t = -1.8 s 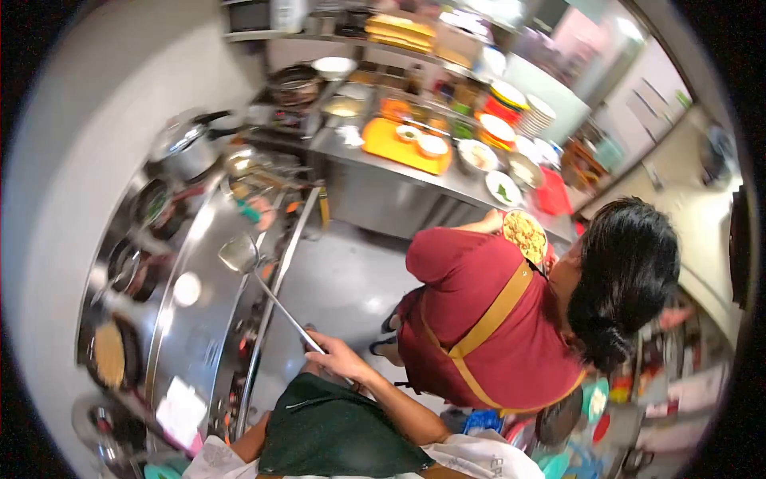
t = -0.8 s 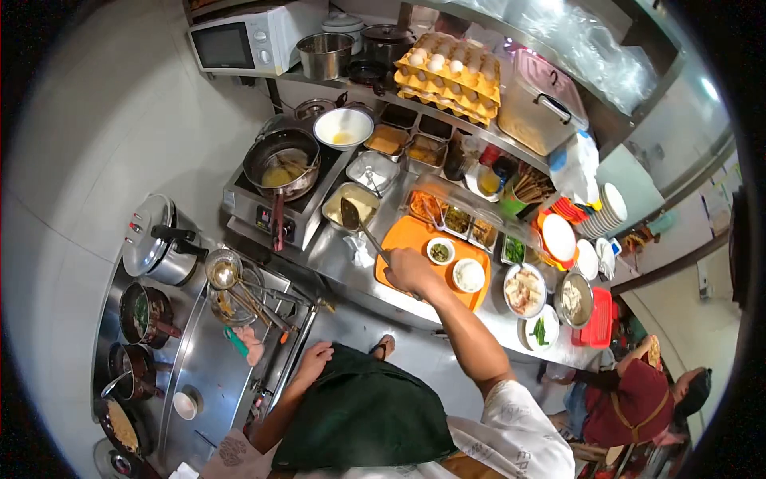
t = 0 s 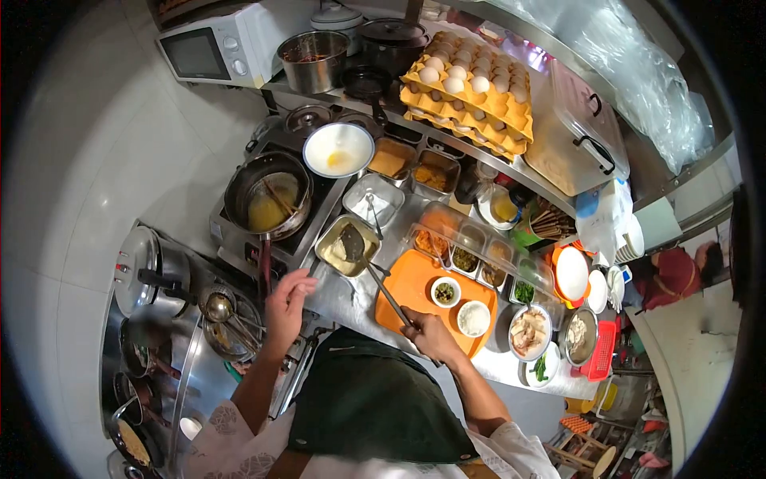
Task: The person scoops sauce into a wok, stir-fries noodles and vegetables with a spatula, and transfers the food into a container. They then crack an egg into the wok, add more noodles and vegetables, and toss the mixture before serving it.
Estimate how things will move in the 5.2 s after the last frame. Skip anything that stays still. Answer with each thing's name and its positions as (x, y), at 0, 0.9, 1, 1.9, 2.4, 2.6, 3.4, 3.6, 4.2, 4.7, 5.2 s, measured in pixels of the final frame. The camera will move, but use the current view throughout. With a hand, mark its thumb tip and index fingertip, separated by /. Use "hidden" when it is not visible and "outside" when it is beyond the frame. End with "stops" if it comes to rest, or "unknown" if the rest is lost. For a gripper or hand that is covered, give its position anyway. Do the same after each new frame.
long metal spatula: (376, 278) (456, 250) (470, 243) (505, 165) (501, 116) (502, 118) (488, 87) (477, 75) (426, 30) (424, 36) (461, 38)
glass pot lid: (391, 29) (396, 31) (400, 35) (322, 33) (297, 48) (297, 48) hidden hidden hidden hidden hidden
dark pot lid: hidden hidden hidden (396, 32) (391, 32) (341, 33) (305, 42) stops
small sauce spoon: hidden hidden hidden hidden hidden hidden (385, 41) (388, 44) (377, 15) (375, 10) (380, 34)
left hand: (303, 285)/(307, 272) (402, 31)/(397, 21) (405, 29)/(401, 21) (350, 32)/(346, 24) (392, 34)/(388, 27) (343, 33)/(343, 21) (385, 41)/(382, 40) (382, 42)/(381, 41) outside outside (377, 37)/(373, 30)
right hand: (406, 329)/(402, 310) (501, 377)/(498, 345) (508, 377)/(506, 344) (565, 300)/(553, 266) (576, 234)/(558, 208) (573, 226)/(556, 202) (553, 166)/(538, 151) (541, 144)/(524, 133) (463, 48)/(462, 57) (449, 55)/(447, 59) (506, 76)/(491, 77)

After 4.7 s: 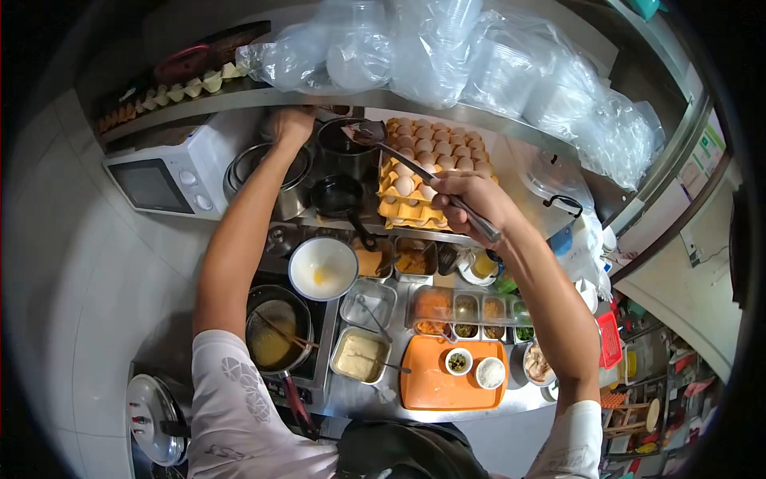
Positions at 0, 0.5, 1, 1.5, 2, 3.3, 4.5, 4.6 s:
long metal spatula: (410, 165) (483, 195) (515, 472) hidden hidden hidden hidden hidden
small sauce spoon: (329, 114) (342, 144) hidden hidden hidden hidden hidden hidden
left hand: (317, 103)/(305, 93) (340, 149)/(333, 140) (281, 385)/(271, 369) outside outside unknown
right hand: (440, 184)/(439, 189) (515, 224)/(497, 220) (562, 394)/(531, 374) outside unknown

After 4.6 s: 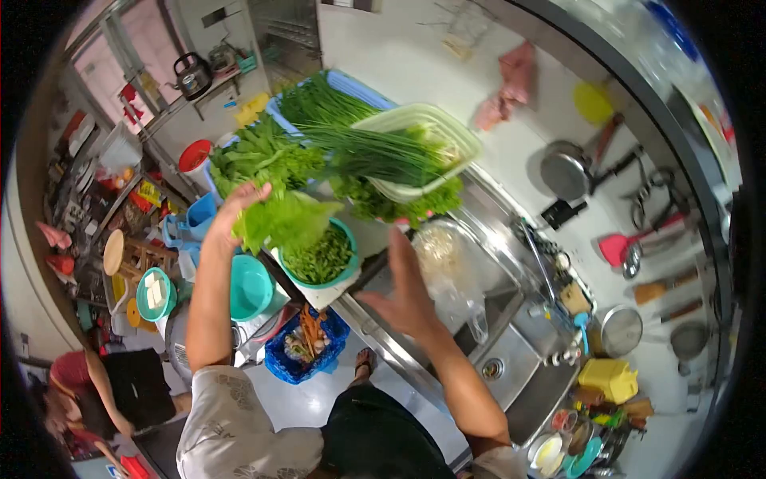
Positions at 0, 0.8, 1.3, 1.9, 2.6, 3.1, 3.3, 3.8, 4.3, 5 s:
bunch of lettuce leaves: (285, 222) outside outside outside stops
handful of chopped green onions: hidden hidden hidden hidden (577, 456) (583, 451) (583, 450) outside outside outside
left hand: (269, 184)/(273, 188) outside outside outside (576, 459)/(586, 451) (586, 453)/(588, 447) (585, 454)/(583, 450) outside outside outside
right hand: (370, 285)/(394, 232) outside outside outside outside outside outside outside outside outside

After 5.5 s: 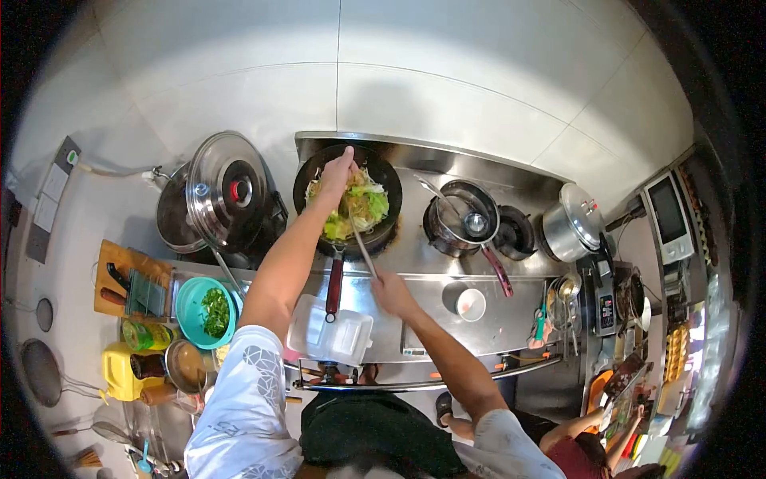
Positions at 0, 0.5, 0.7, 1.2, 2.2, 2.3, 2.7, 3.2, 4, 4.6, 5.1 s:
long metal spatula: (361, 244) (381, 233) (373, 240) (358, 239) (343, 223) (355, 234) (376, 246) (388, 279) (362, 242) (365, 248) (348, 233)
black wok with red handle: (349, 194) (349, 194) (349, 194) (349, 194) (349, 194) (349, 194) (348, 195) (350, 212) (347, 199) stops
left hand: (350, 150)/(356, 170) (323, 368)/(324, 371) (348, 379)/(347, 377) (348, 386)/(347, 385) (317, 334)/(321, 337) (312, 287)/(309, 287) (347, 277)/(341, 283) (336, 305)/(329, 311) (340, 293)/(335, 296) (340, 293)/(336, 293) (339, 292)/(337, 290)
right hand: (373, 280)/(373, 273) (399, 275)/(400, 268) (400, 273)/(399, 265) (391, 269)/(388, 265) (399, 237)/(388, 225) (420, 254)/(411, 243) (420, 277)/(412, 260) (447, 297)/(446, 286) (390, 272)/(390, 266) (399, 283)/(400, 275) (374, 269)/(376, 266)

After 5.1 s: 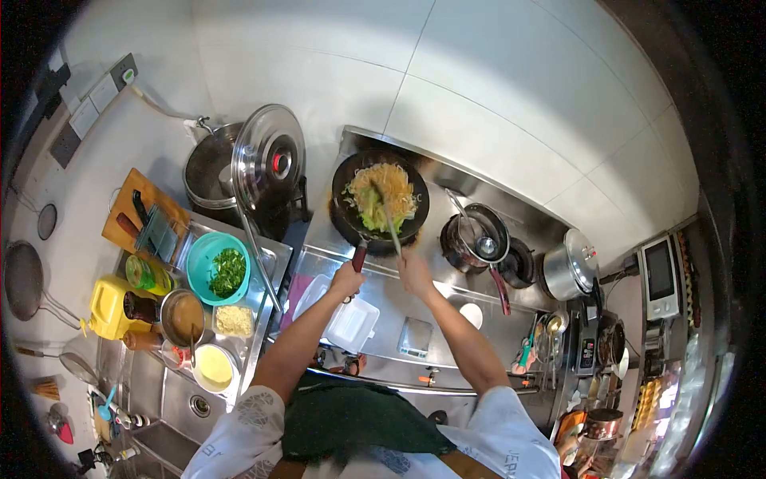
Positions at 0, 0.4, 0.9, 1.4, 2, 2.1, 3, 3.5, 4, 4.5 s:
long metal spatula: (389, 222) (410, 235) (395, 211) (422, 241) (388, 241) (395, 223) (380, 219) (399, 226) (391, 218) (399, 201)
left hand: (360, 276)/(357, 274) (375, 279)/(366, 273) (371, 277)/(363, 277) (363, 288)/(359, 291) (366, 277)/(360, 277) (367, 279)/(362, 278) (365, 278)/(360, 276) (371, 280)/(368, 277) (369, 278)/(363, 277) (366, 278)/(361, 276)
right hand: (400, 261)/(401, 259) (427, 264)/(421, 266) (426, 233)/(419, 225) (451, 286)/(445, 266) (410, 273)/(410, 265) (409, 268)/(409, 260) (400, 256)/(399, 251) (410, 267)/(410, 264) (424, 243)/(419, 237) (435, 215)/(429, 205)

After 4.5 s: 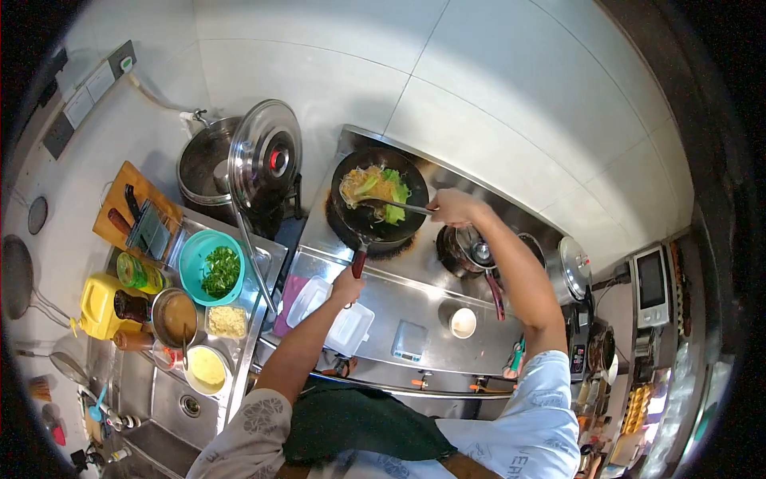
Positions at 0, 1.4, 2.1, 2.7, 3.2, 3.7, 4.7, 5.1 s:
long metal spatula: (401, 206) (398, 188) (419, 256) (387, 243) (403, 241) (379, 223) (391, 232) (415, 245)
left hand: (363, 281)/(358, 279) (365, 284)/(359, 280) (370, 300)/(366, 302) (365, 283)/(361, 281) (366, 282)/(359, 280) (367, 283)/(360, 281) (366, 282)/(362, 281) (374, 283)/(366, 277)
right hand: (437, 221)/(431, 211) (424, 212)/(425, 210) (451, 295)/(445, 281) (406, 282)/(409, 280) (422, 282)/(424, 279) (389, 261)/(394, 261) (408, 266)/(408, 264) (429, 279)/(423, 279)

